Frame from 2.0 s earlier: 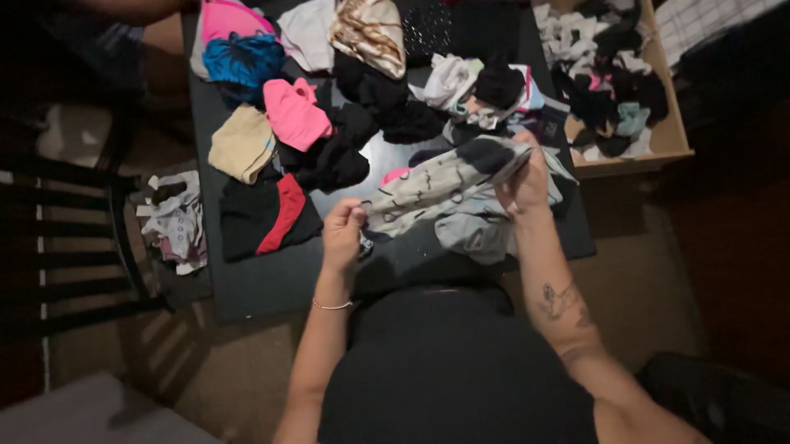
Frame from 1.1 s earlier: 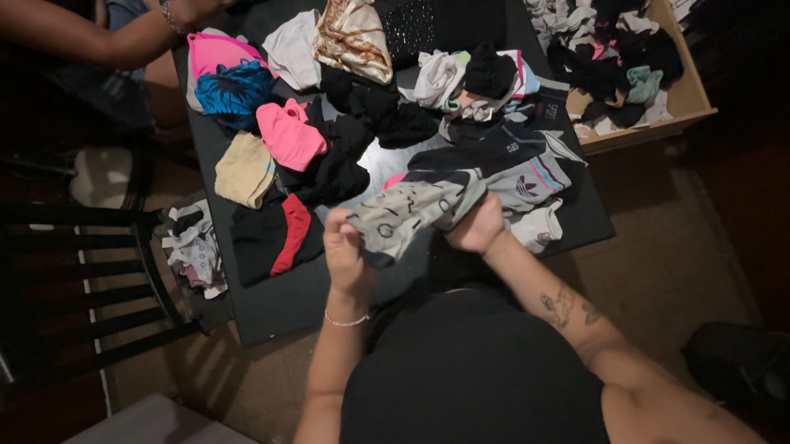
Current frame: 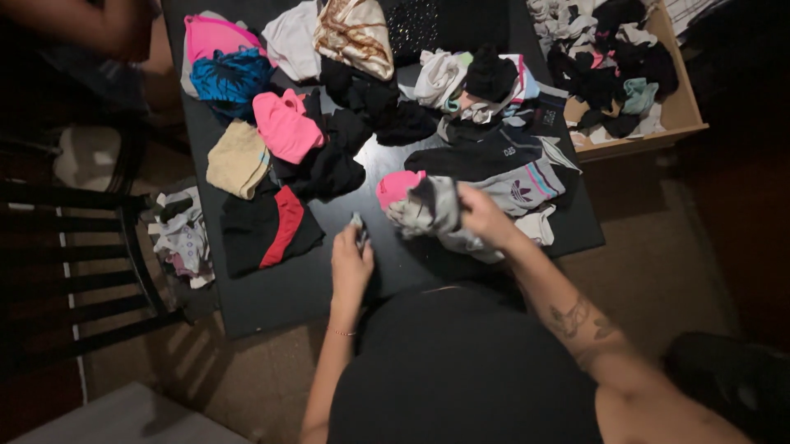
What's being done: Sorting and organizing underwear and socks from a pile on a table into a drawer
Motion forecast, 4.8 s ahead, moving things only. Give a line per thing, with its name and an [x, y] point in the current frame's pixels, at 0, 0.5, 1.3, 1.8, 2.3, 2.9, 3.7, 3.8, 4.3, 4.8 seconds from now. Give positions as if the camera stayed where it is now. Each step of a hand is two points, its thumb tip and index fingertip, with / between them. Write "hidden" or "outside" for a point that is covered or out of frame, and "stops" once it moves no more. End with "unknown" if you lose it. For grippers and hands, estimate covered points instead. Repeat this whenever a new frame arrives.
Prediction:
grey patterned sock with dark trim: [426, 207] [403, 187] [359, 248] [318, 268] [165, 257] hidden hidden hidden hidden hidden
small grey and black sock: [358, 228] [330, 201] hidden hidden hidden hidden hidden hidden hidden hidden
black lace underwear: [597, 94] [597, 94] [597, 94] [597, 94] [597, 94] [597, 94] [597, 94] [597, 94] [622, 64] outside
left hand: [368, 242]/[357, 224] [369, 222]/[352, 202] [368, 266]/[360, 279] [321, 289]/[301, 270] [147, 266]/[151, 276] [307, 208]/[311, 200] [535, 233]/[537, 217] [539, 235]/[541, 218] [512, 237]/[515, 223] [432, 183]/[433, 171]
right hand: [447, 215]/[433, 193] [412, 221]/[409, 191] [354, 271]/[356, 246] [325, 282]/[307, 241] [396, 221]/[393, 207] [519, 184]/[522, 175] [600, 125]/[589, 115] [591, 125]/[584, 116] [638, 44]/[632, 38] outside

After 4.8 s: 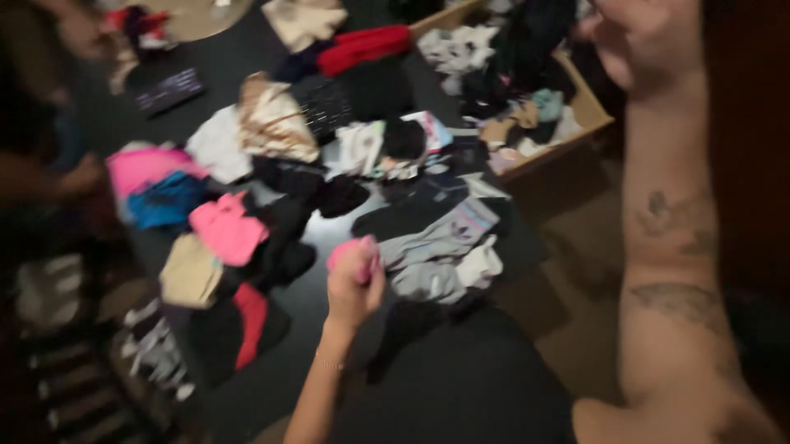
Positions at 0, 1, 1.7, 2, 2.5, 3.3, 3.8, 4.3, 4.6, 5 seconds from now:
black lace underwear: [533, 43] [473, 194] [438, 237] [465, 239] [471, 245] [427, 255] [397, 235] [366, 195] [374, 182] [357, 210]
left hand: [376, 261]/[373, 250] outside [407, 225]/[414, 232] [453, 254]/[455, 245] [460, 288]/[449, 251] [398, 224]/[386, 187] [292, 275]/[271, 293] [305, 282]/[293, 293] [300, 289]/[301, 291] [288, 271]/[276, 259]
right hand: outside [515, 154]/[497, 112] [455, 245]/[438, 221] [478, 226]/[471, 198] [479, 208]/[489, 175] [417, 236]/[384, 193] [471, 175]/[478, 174] [462, 165]/[445, 131] [471, 154]/[458, 117] [485, 222]/[475, 204]

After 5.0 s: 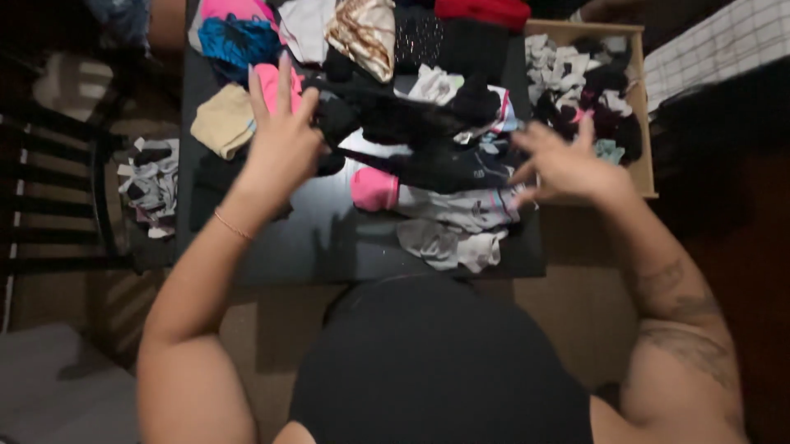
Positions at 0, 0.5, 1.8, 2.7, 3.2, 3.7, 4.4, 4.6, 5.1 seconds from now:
black lace underwear: [413, 130] [425, 103] [462, 207] [436, 212] [463, 116] [455, 104] stops
mint green sock: [607, 150] [607, 150] [607, 150] [607, 150] [607, 150] [607, 150] [607, 150] [604, 151] [621, 119]
left hand: [325, 150]/[321, 134] [311, 78]/[295, 79] [451, 207]/[455, 202] [440, 236]/[442, 231] [404, 189]/[403, 182] [364, 240]/[364, 242] [454, 221]/[455, 221] [484, 225]/[485, 224] [493, 220]/[495, 214]
right hand: [515, 201]/[513, 185] [555, 94]/[573, 93] [482, 193]/[479, 184] [451, 213]/[441, 201] [469, 128]/[471, 118] [478, 100]/[501, 85] [585, 190]/[586, 181] [594, 174]/[590, 166] [621, 145]/[631, 142]

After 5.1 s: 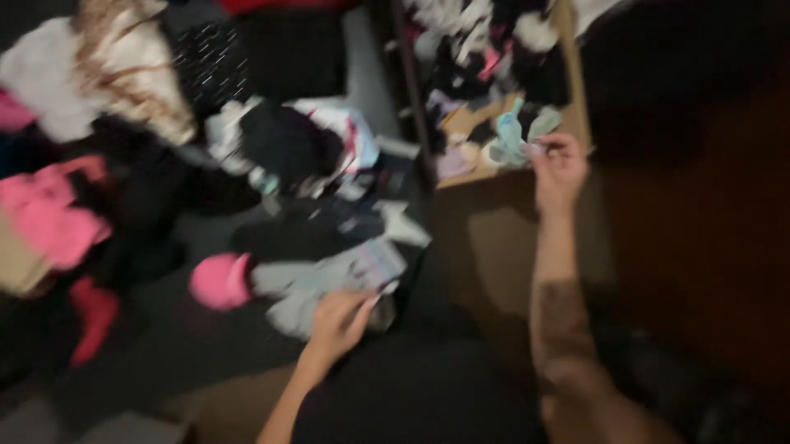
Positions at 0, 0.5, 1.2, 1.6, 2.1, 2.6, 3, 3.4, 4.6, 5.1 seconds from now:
mint green sock: [516, 133] [314, 398] [138, 407] [163, 423] [207, 361] [307, 323] [307, 309] [307, 300] [324, 282] [324, 282]
black underwear with white tag: hidden hidden hidden hidden hidden hidden hidden hidden [503, 120] [452, 103]
left hand: [375, 301]/[375, 294] [319, 323]/[325, 295] [104, 348]/[110, 348] outside [98, 414]/[89, 392] [245, 309]/[228, 292] [214, 308]/[218, 317] [232, 302]/[212, 308] [325, 329]/[310, 316] [258, 352]/[251, 338]
right hand: [533, 143]/[545, 136] [348, 298]/[365, 293] [341, 330]/[339, 327] [247, 318]/[241, 276] [314, 296]/[313, 285] [379, 297]/[378, 293] [404, 276]/[397, 279] [384, 277]/[378, 267] [416, 128]/[425, 137] [459, 104]/[462, 111]

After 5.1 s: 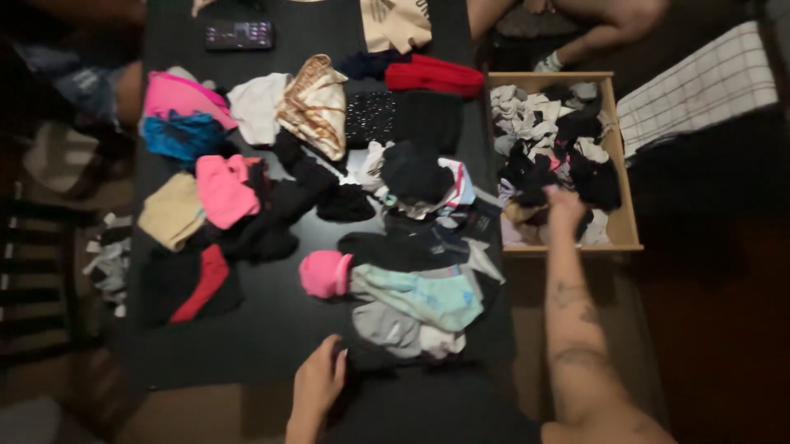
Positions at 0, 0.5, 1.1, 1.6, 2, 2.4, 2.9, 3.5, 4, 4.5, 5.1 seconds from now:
black underwear with white tag: [537, 185] [407, 244] [367, 282] [342, 283] [297, 299] [289, 273] [351, 277] [333, 248] [362, 235] [355, 242] [383, 295]
left hand: [345, 352]/[341, 338] [356, 294]/[335, 243] [285, 261]/[289, 263] [277, 269]/[289, 257] [257, 291]/[265, 315] [144, 291]/[188, 248] [220, 260]/[243, 254] [219, 296]/[186, 281] [215, 294]/[203, 273] [230, 291]/[215, 281] [303, 315]/[291, 329]
right hand: [546, 184]/[547, 191] [429, 238]/[444, 225] [403, 260]/[407, 230] [386, 345]/[376, 296] [303, 316]/[316, 278] [373, 293]/[381, 277] [439, 262]/[448, 267] [442, 267]/[468, 239] [464, 246]/[482, 244] [460, 252]/[472, 262] [463, 281]/[468, 271]

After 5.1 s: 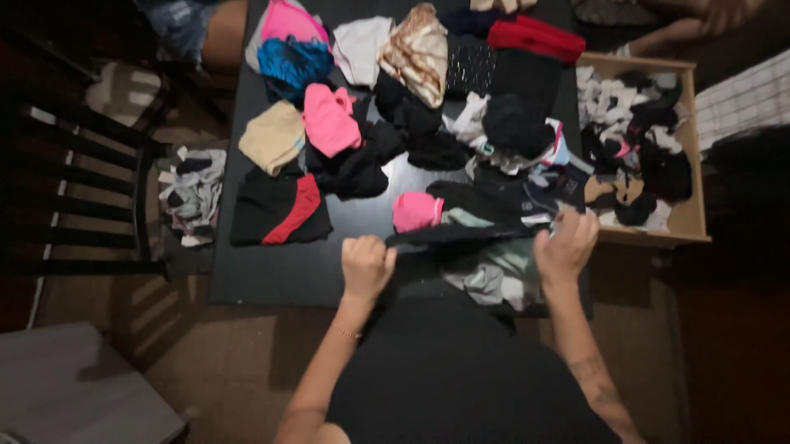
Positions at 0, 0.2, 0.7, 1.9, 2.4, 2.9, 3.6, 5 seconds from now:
black underwear with white tag: [469, 238] [470, 235] [434, 244] [472, 177] [505, 180] [515, 171] [503, 241] [513, 264]
left hand: [391, 247]/[380, 259] [382, 243]/[373, 250] [348, 196]/[351, 198] [338, 162]/[344, 162] [350, 151]/[357, 158] [402, 203]/[396, 205] [422, 286]/[427, 286] [337, 296]/[331, 283]
right hand: [548, 234]/[560, 221] [558, 231]/[558, 216] [524, 288]/[524, 297] [618, 177]/[612, 166] [682, 202]/[671, 206] [636, 154]/[631, 150] [580, 249]/[579, 241] [645, 217]/[655, 216]

